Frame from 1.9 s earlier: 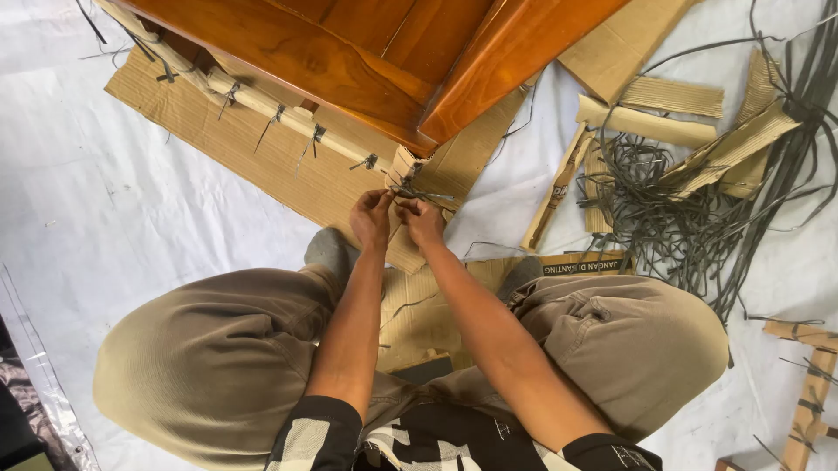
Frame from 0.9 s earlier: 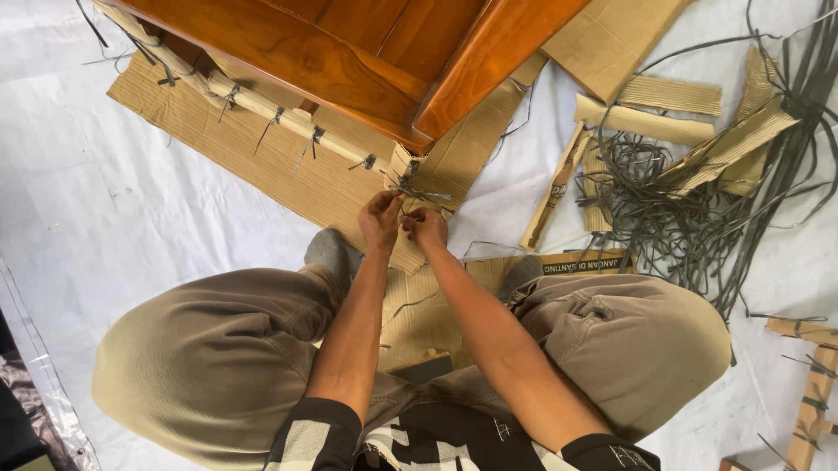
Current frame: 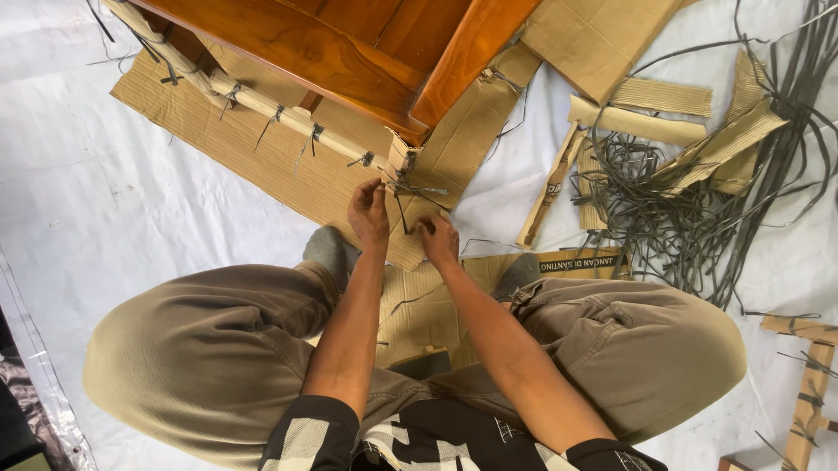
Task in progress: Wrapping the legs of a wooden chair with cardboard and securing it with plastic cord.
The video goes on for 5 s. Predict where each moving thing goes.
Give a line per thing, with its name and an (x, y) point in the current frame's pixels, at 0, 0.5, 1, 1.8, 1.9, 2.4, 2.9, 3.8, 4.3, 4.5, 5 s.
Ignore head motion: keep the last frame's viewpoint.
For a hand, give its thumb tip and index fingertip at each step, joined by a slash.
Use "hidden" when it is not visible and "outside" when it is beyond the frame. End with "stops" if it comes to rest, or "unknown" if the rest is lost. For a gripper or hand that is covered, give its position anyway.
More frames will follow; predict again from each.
varnished wooden chair: (367, 50) (367, 50) (367, 50) (315, 30) (292, 29) (306, 2) (253, 2) outside outside (318, 1) (316, 20)
large flat cardboard mat: (321, 160) (321, 160) (321, 160) (321, 160) (321, 160) (342, 122) (308, 113) (317, 106) (343, 125) (344, 130) (332, 136)
left hand: (380, 187)/(379, 179) (349, 131)/(321, 109) (381, 126)/(299, 111) (470, 109)/(416, 77) (459, 106)/(402, 73) (260, 47)/(249, 57) (25, 54)/outside (151, 14)/(12, 20) outside outside (257, 93)/(230, 78)
right hand: (419, 226)/(421, 221) (428, 201)/(430, 202) (532, 55)/(521, 53) outside outside outside outside outside (462, 75)/(461, 36) (441, 111)/(446, 76) (439, 149)/(438, 143)

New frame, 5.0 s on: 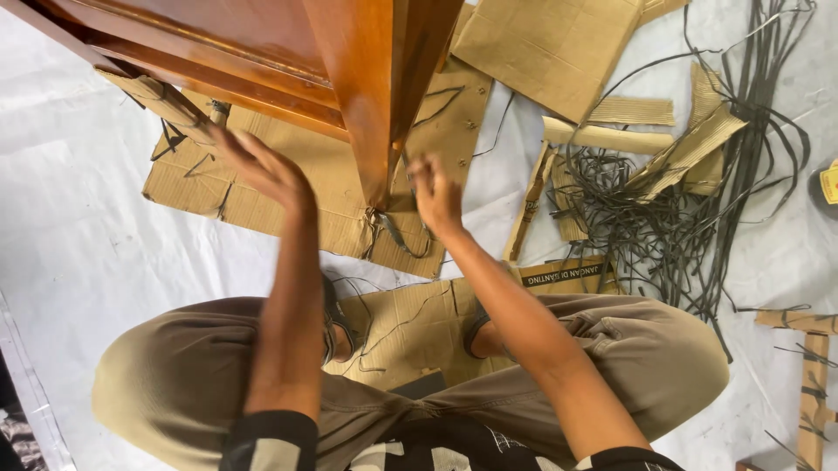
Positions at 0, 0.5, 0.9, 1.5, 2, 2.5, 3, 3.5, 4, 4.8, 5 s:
varnished wooden chair: (288, 59) (288, 59) (288, 59) (292, 71) (298, 73) (308, 70) (370, 55) stops
long black plastic cord: (398, 235) (400, 223) (396, 265) (398, 274) (472, 239) (511, 218) (475, 248) (467, 238) (501, 243) (560, 258) (581, 267)
left hand: (238, 131)/(213, 120) (400, 243)/(394, 240) (395, 242)/(389, 245) (402, 185)/(359, 167) (392, 179)/(366, 164) (401, 173)/(355, 162) (444, 234)/(450, 241) (461, 245)/(451, 240) (472, 278)/(472, 277) (510, 242)/(515, 248) (523, 232)/(533, 239)
right hand: (413, 165)/(413, 160) (408, 266)/(408, 259) (407, 348)/(417, 345) (436, 330)/(440, 330) (523, 239)/(542, 246) (598, 201)/(577, 209) (446, 261)/(447, 278) (450, 262)/(450, 268) (465, 239)/(464, 249) (535, 238)/(530, 234) (530, 241)/(521, 239)

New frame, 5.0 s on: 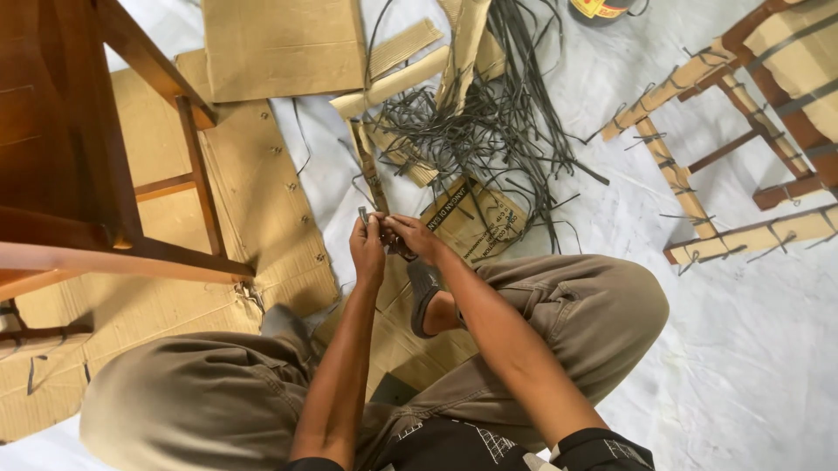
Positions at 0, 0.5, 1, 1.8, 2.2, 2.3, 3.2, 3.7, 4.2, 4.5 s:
curled corrugated cardboard strip: (462, 55) (462, 55) (462, 55) (462, 55) (462, 55) (484, 62) (477, 79) (469, 91) (468, 33) (366, 60)
long black plastic cord: (386, 233) (456, 188) (505, 203) hidden hidden hidden hidden hidden hidden hidden
left hand: (370, 218)/(382, 216) (403, 221)/(404, 225) (404, 221)/(403, 220) (412, 224)/(398, 209) (420, 226)/(395, 202) (420, 227)/(395, 204) (426, 226)/(397, 206) (419, 225)/(394, 208) (402, 208)/(400, 190) (367, 146)/(348, 129)
right hand: (385, 219)/(378, 222) (474, 180)/(482, 195) (516, 184)/(526, 187) (473, 136)/(473, 126) (450, 128)/(452, 120) (456, 134)/(459, 131) (480, 144)/(492, 147) (453, 136)/(471, 139) (455, 78)/(459, 74) (418, 154)/(399, 137)

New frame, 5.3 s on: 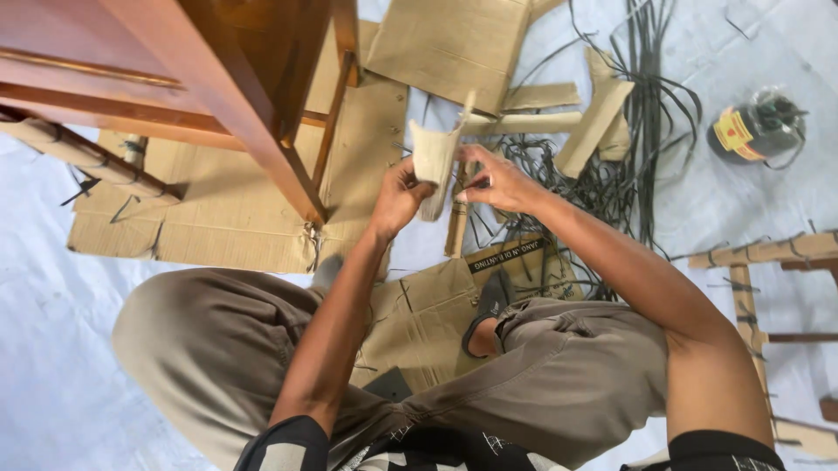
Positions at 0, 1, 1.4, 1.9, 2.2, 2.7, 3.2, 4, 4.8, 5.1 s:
curled corrugated cardboard strip: (436, 157) (321, 180) (318, 183) (309, 184) (306, 183) (314, 182) (326, 181) (323, 196) stops
thin black plastic cord: hidden hidden hidden hidden hidden (446, 163) (446, 163) (482, 209) (392, 220) (420, 159)
left hand: (435, 192)/(439, 172) (326, 203)/(312, 194) (330, 204)/(308, 194) (333, 210)/(302, 176) (341, 202)/(306, 170) (353, 195)/(309, 167) (358, 199)/(290, 180) (454, 260)/(443, 248) (384, 205)/(390, 199) (366, 218)/(348, 215)
right hand: (458, 195)/(451, 150) (343, 196)/(352, 171) (350, 185)/(352, 168) (334, 195)/(331, 169) (324, 199)/(335, 185) (352, 199)/(373, 183) (459, 202)/(469, 197) (482, 258)/(481, 253) (412, 217)/(410, 221) (419, 148)/(417, 149)

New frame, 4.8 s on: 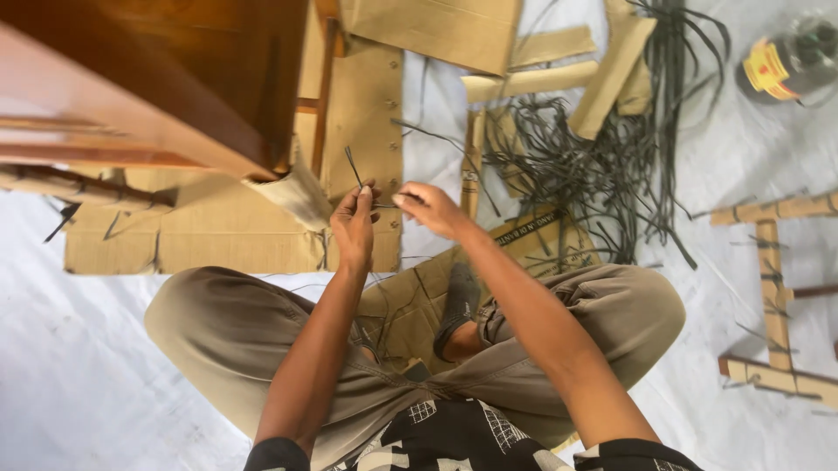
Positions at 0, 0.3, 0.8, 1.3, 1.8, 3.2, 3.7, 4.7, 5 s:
curled corrugated cardboard strip: (299, 194) (299, 194) (290, 189) (292, 179) (289, 182) (278, 190) (274, 190) (267, 183) (267, 183)
thin black plastic cord: (377, 203) (398, 133) (330, 154) (320, 164) (318, 164) (316, 163) (316, 166) (292, 187) (296, 195)
left hand: (365, 190)/(372, 182) (349, 206)/(330, 206) (334, 197)/(261, 179) (333, 171)/(290, 156) (329, 178)/(294, 161) (261, 165)/(265, 156) (262, 164)/(267, 171) (300, 197)/(295, 195) (303, 207)/(301, 205)
right hand: (398, 198)/(397, 202) (396, 122)/(393, 123) (317, 176)/(313, 161) (311, 142)/(324, 172) (318, 170)/(312, 169) (288, 192)/(288, 171) (284, 191)/(282, 163) (306, 187)/(307, 175) (311, 207)/(299, 201)

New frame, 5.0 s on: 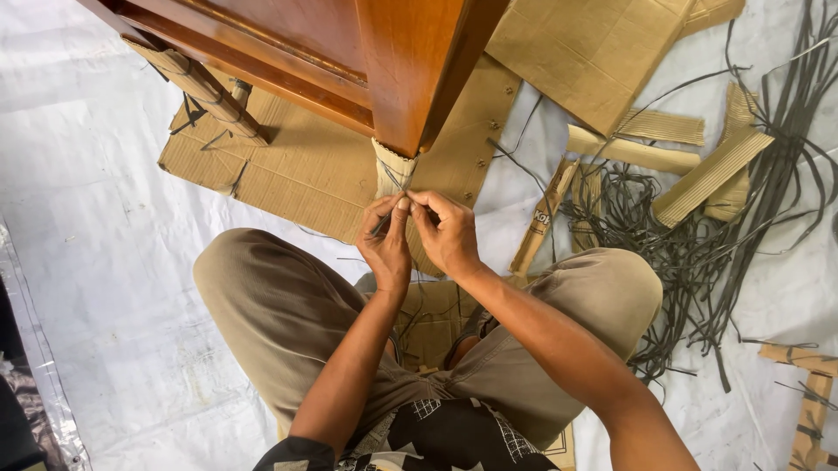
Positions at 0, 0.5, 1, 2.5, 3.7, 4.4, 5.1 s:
left hand: (404, 201)/(402, 198) (407, 206)/(405, 204) (414, 211)/(405, 204) (411, 198)/(412, 211) (405, 202)/(400, 200) (379, 171)/(389, 195) (393, 194)/(403, 189)
right hand: (412, 204)/(405, 195) (418, 228)/(409, 228) (402, 192)/(398, 185) (421, 196)/(412, 194) (410, 194)/(407, 192) (419, 183)/(419, 177) (424, 171)/(421, 169)

